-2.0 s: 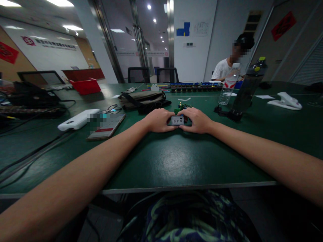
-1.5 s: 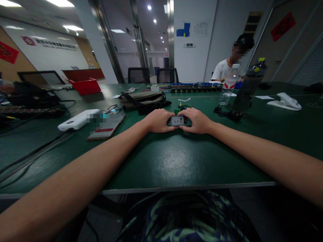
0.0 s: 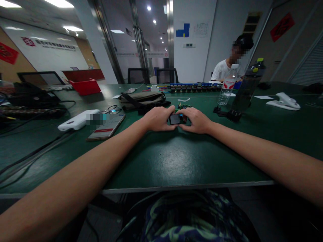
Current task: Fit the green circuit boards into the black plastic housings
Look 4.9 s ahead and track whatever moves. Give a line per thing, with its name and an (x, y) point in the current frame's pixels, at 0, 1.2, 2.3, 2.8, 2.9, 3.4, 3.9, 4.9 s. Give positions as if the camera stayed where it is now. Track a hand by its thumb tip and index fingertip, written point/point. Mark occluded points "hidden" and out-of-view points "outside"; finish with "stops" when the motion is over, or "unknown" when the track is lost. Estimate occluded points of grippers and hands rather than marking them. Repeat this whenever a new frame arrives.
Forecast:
right hand: (180, 126)/(176, 116) (180, 127)/(178, 119) (177, 129)/(181, 121) (177, 128)/(181, 121) (177, 127)/(181, 120) (180, 125)/(178, 118) (183, 124)/(182, 119) (182, 126)/(179, 117)

